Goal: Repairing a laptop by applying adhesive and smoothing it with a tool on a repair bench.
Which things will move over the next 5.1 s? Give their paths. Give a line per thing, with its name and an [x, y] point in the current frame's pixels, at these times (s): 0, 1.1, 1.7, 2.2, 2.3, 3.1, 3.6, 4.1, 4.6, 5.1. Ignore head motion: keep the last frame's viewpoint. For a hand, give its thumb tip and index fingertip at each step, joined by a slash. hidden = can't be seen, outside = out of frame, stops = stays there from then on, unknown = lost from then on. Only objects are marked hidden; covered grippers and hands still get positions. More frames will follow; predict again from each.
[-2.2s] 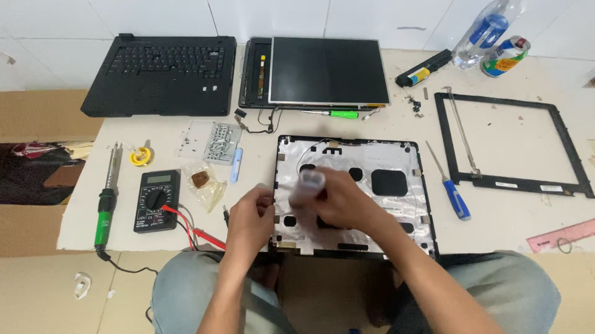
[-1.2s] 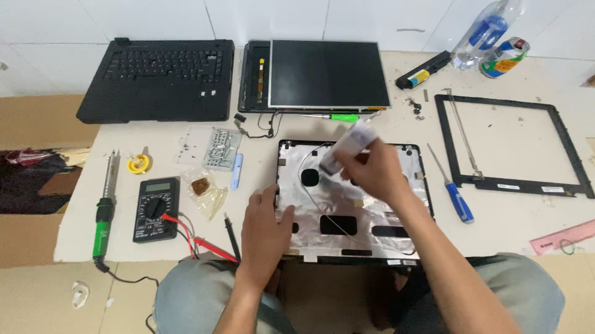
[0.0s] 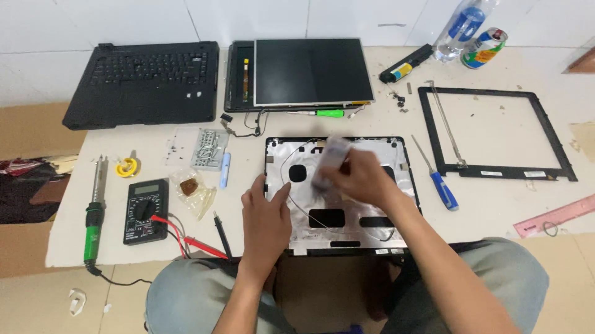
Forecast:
white cleaning brush: [330, 162] [325, 154] [318, 134] [344, 151] [348, 159] [346, 153] [368, 144] [357, 138] [379, 145] [390, 148]
left hand: [280, 205]/[286, 188] [316, 216]/[291, 174] stops
right hand: [320, 172]/[336, 171] [318, 164]/[332, 159] [303, 141]/[322, 146] [335, 168]/[349, 163] [336, 170]/[345, 167] [337, 160]/[342, 161] [358, 149]/[364, 148] [346, 146]/[354, 145] [367, 151]/[374, 162] [378, 159]/[381, 159]

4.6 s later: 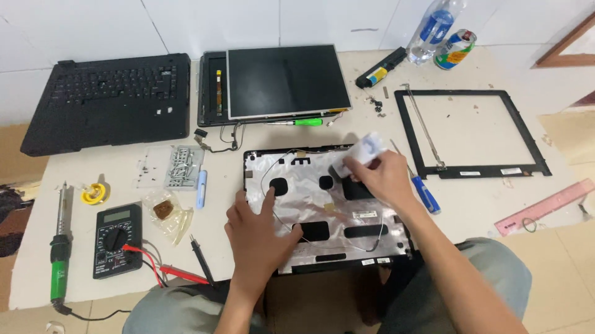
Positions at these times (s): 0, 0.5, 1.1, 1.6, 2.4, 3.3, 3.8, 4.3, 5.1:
white cleaning brush: [359, 154] [370, 157] [364, 169] [389, 199] [363, 206] [381, 258] [345, 239] [429, 245] [416, 171]
left hand: [299, 227]/[272, 191] [298, 227]/[271, 192] [298, 228]/[272, 193] [299, 229]/[270, 194] [300, 230]/[270, 194] [310, 233]/[277, 194] [310, 234]/[278, 193] stops
right hand: [347, 161]/[355, 171] [358, 169]/[361, 168] [354, 178]/[342, 170] [379, 224]/[380, 214] [351, 223]/[354, 211] [389, 268]/[374, 256] [336, 251]/[336, 238] [421, 258]/[422, 254] [400, 178]/[413, 187]

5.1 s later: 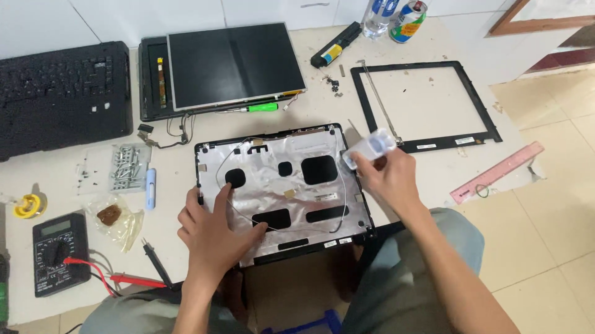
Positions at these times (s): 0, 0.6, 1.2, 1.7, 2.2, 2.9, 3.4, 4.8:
white cleaning brush: [369, 148] [363, 124] [352, 115] [332, 128] [331, 122] [309, 153] [343, 169] [384, 196]
right hand: [354, 157]/[368, 165] [353, 131]/[364, 139] [338, 120]/[350, 120] [325, 136]/[336, 144] [324, 134]/[332, 117] [301, 163]/[311, 147] [338, 180]/[333, 175] [380, 211]/[376, 199]

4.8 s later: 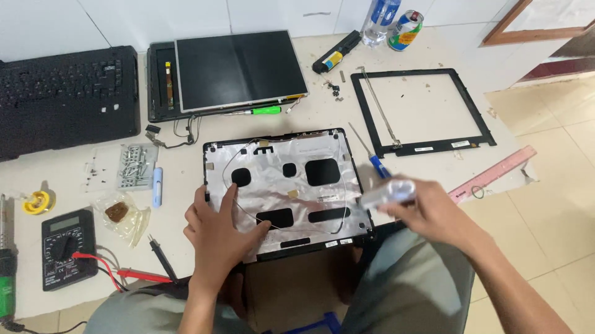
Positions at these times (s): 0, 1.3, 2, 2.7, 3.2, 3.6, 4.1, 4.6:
white cleaning brush: [384, 196] [351, 241] [323, 176] [296, 147] [262, 184] [293, 169] [253, 200] [257, 189]
left hand: [269, 223]/[236, 188] [269, 223]/[233, 190] [267, 227]/[217, 184] [242, 205]/[213, 184] [223, 203]/[206, 185] [199, 198]/[196, 187] [190, 199]/[195, 190] [241, 223]/[212, 188]
right hand: [380, 210]/[376, 198] [341, 256]/[340, 242] [308, 182]/[317, 170] [285, 154]/[292, 146] [255, 202]/[260, 196] [283, 190]/[298, 189] [250, 207]/[252, 192] [243, 201]/[271, 221]

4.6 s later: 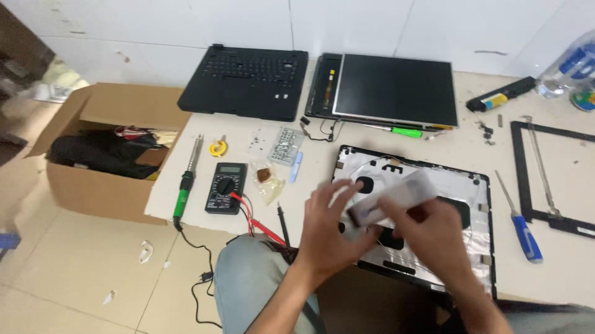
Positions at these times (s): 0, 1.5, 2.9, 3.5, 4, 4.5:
white cleaning brush: [392, 199] [305, 189] [379, 234] [421, 239] [424, 242] [411, 249]
left hand: [372, 223]/[360, 183] [319, 178]/[301, 147] [393, 261]/[343, 203] [442, 264]/[411, 233] [438, 269]/[411, 233] [427, 274]/[405, 244]
right hand: [377, 205]/[393, 233] [367, 297]/[368, 269] [406, 273]/[397, 235] [447, 228]/[449, 221] [452, 228]/[453, 220] [431, 237]/[436, 229]

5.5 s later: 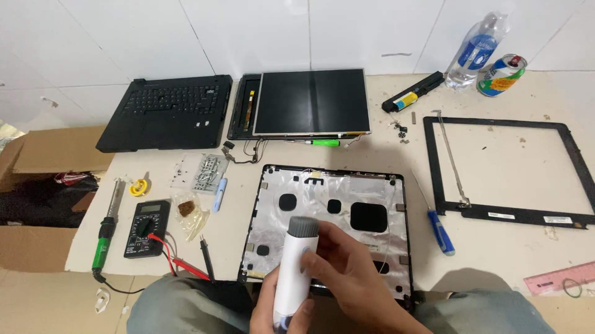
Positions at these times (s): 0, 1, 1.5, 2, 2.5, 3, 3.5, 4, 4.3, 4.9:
white cleaning brush: [294, 274] [297, 275] [289, 292] [225, 239] [216, 222] [222, 213] stops
blue-handled screwdriver: [433, 215] [433, 215] [433, 215] [433, 215] [433, 215] [432, 215] [467, 170] [463, 182] [451, 182] [420, 205]
left hand: [310, 299]/[294, 261] [313, 291]/[304, 260] [299, 325]/[294, 305] [223, 242]/[228, 256] [220, 239]/[198, 225] [228, 229]/[204, 224] [272, 239]/[275, 227] [320, 234]/[326, 225] [320, 242]/[328, 232] [176, 236]/[182, 222]
right hand: [304, 255]/[297, 230] [302, 256]/[288, 235] [292, 274]/[286, 263] [331, 314]/[313, 287] [408, 228]/[394, 221] [428, 234]/[451, 227] [481, 190]/[483, 184] [507, 170]/[500, 176] [491, 169]/[481, 179] [418, 230]/[438, 235]

